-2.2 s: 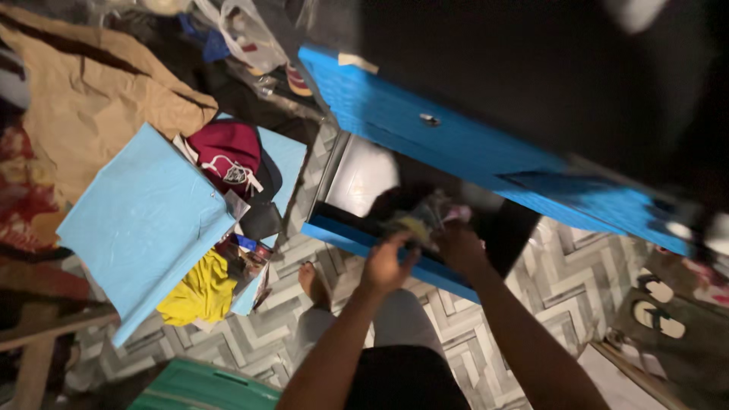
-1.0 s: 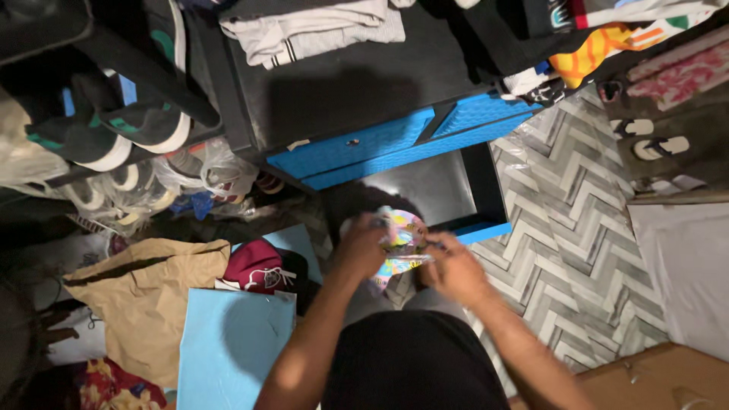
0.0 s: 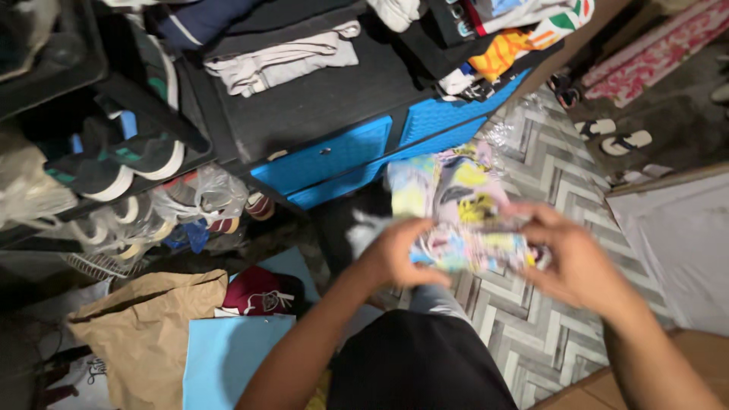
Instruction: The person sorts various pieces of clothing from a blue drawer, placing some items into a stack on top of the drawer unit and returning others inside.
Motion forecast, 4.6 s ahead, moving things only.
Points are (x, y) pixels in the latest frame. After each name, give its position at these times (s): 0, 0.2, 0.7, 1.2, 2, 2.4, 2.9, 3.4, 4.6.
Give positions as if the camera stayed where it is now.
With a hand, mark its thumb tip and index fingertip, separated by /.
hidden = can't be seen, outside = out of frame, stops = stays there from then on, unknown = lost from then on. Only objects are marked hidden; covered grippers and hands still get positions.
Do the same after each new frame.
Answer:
multicolored printed shorts: (453, 216) (456, 255) (463, 339) (458, 306) (442, 307) (414, 250) (421, 208) (423, 215) (429, 211)
left hand: (434, 270)/(429, 227) (426, 303)/(429, 296) (432, 340)/(428, 318) (417, 308)/(416, 280) (406, 309)/(409, 304) (382, 274)/(365, 257) (408, 240)/(399, 219) (426, 250)/(405, 236) outside
right hand: (513, 260)/(503, 233) (511, 323)/(500, 290) (513, 383)/(510, 366) (485, 303)/(498, 286) (467, 294)/(466, 293) (449, 239)/(453, 224) (451, 211)/(445, 199) (463, 227)/(460, 209) (542, 88)/(539, 30)

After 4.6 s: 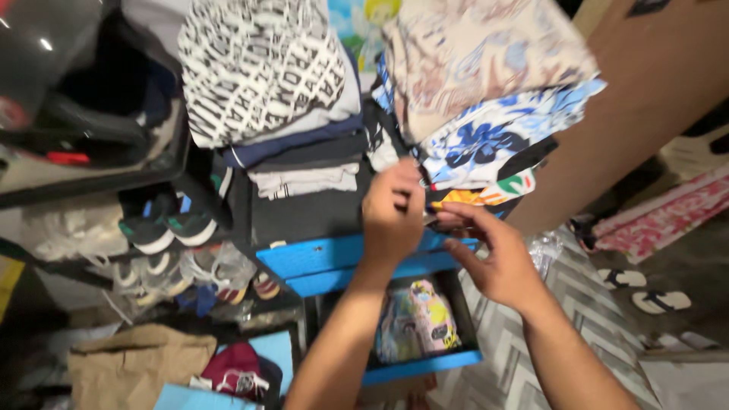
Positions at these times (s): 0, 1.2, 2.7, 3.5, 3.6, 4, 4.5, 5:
beige patterned shorts: (484, 55) (528, 41) (374, 369) (426, 327) (426, 328) (424, 329) (415, 311) (415, 311)
left hand: (421, 185)/(415, 166) (451, 57)/(479, 8) (340, 386)/(348, 378) (412, 343)/(406, 326) (416, 345)/(407, 325) (432, 368)/(412, 352) (427, 286)/(419, 270) (426, 117)/(420, 92)
right hand: (446, 245)/(445, 207) (576, 72)/(486, 58) (404, 350)/(392, 344) (445, 334)/(445, 335) (445, 337)/(442, 335) (445, 360)/(443, 346) (433, 293)/(422, 283) (559, 105)/(562, 66)

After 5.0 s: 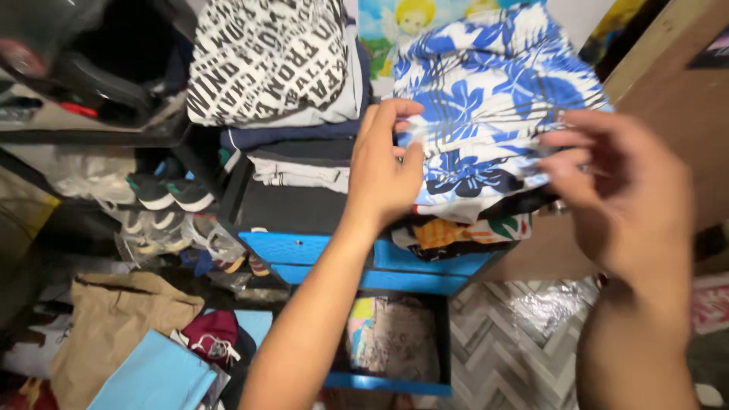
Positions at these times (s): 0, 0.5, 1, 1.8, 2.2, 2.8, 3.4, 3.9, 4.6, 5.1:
blue and white floral shorts: (492, 112) (506, 104) (501, 116) (508, 119) (458, 129) (472, 152) (454, 168) (440, 181) (318, 267) (348, 331)
left hand: (416, 146)/(415, 117) (439, 125)/(407, 103) (435, 132)/(386, 61) (468, 227)/(476, 202) (422, 177)/(419, 147) (387, 148)/(405, 136) (430, 175)/(417, 149) (429, 185)/(414, 155) (338, 266)/(351, 242) (326, 325)/(342, 317)
right hand: (556, 168)/(573, 123) (433, 211)/(437, 167) (491, 177)/(542, 137) (518, 155)/(706, 30) (568, 177)/outside (498, 215)/(546, 132) (519, 152)/(592, 114) (464, 160)/(484, 129) (385, 333)/(374, 256) (386, 329)/(380, 278)

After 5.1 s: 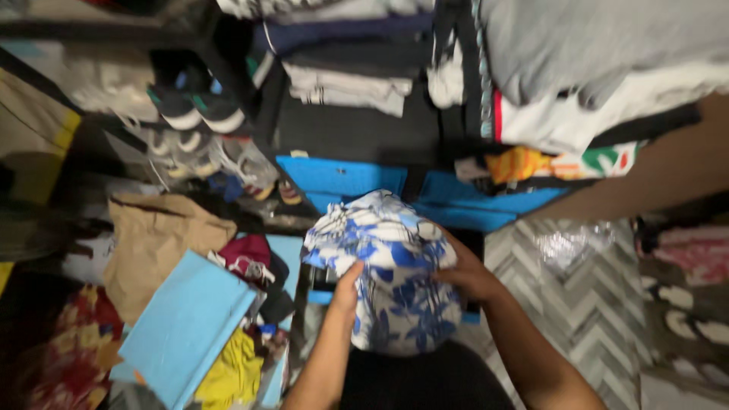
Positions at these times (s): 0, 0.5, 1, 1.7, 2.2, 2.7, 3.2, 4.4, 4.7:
blue and white floral shorts: (387, 273) (400, 304) (450, 284) (468, 300) (461, 290) (468, 292) (474, 280) (465, 267) (458, 263)
left hand: (359, 262)/(373, 254) (370, 284)/(369, 279) (409, 261)/(397, 249) (442, 293)/(440, 292) (456, 304)/(459, 303) (430, 262)/(420, 260) (433, 250)/(419, 258) (415, 242)/(400, 230) (418, 235)/(400, 233)
right hand: (431, 277)/(426, 221) (421, 269)/(423, 255) (456, 249)/(462, 243) (452, 288)/(459, 265) (438, 262)/(445, 235) (449, 263)/(455, 252) (445, 261)/(471, 258) (460, 238)/(470, 227) (436, 238)/(442, 217)

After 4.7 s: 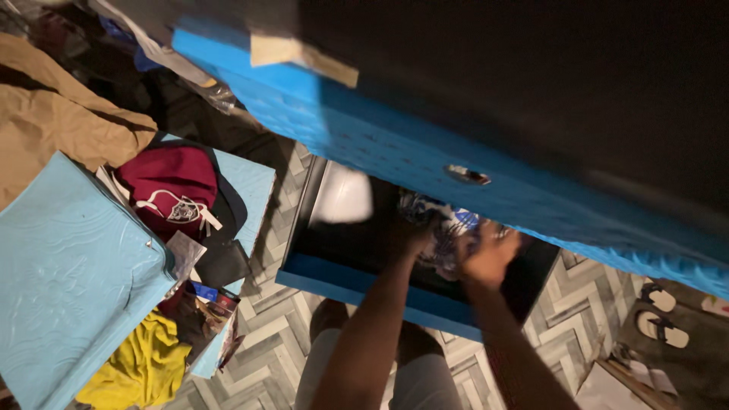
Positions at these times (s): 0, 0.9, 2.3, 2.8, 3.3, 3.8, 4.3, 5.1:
blue and white floral shorts: (449, 233) (443, 241) (443, 248) stops
folded gray garment: hidden hidden hidden hidden hidden (357, 314) (353, 209) (355, 213)
left hand: (438, 215)/(408, 198) (423, 217)/(435, 189) unknown
right hand: (467, 237)/(491, 210) (442, 253)/(470, 214) unknown

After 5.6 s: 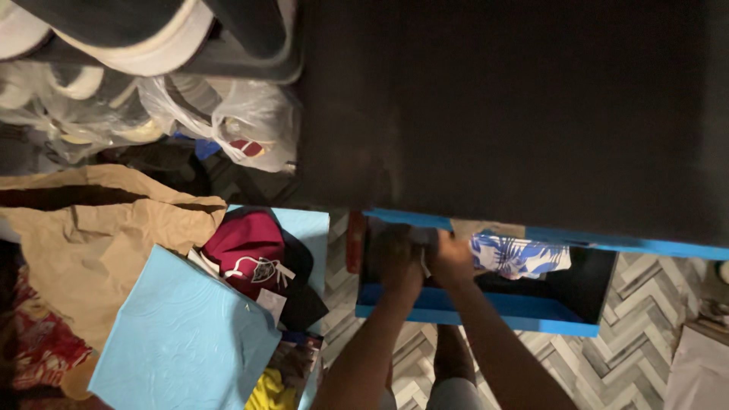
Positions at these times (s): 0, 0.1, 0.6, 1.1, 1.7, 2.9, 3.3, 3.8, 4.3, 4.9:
folded gray garment: (412, 241) (406, 245) (404, 229) (456, 256) stops
white Morant jersey: outside outside outside outside hidden (670, 383) (468, 309) (513, 269) (532, 266) (529, 253)
left hand: (417, 253)/(414, 249) (416, 257)/(418, 244) (413, 280)/(414, 260) outside unknown
right hand: (433, 244)/(441, 236) (427, 246)/(434, 239) (435, 253)/(442, 225) outside unknown

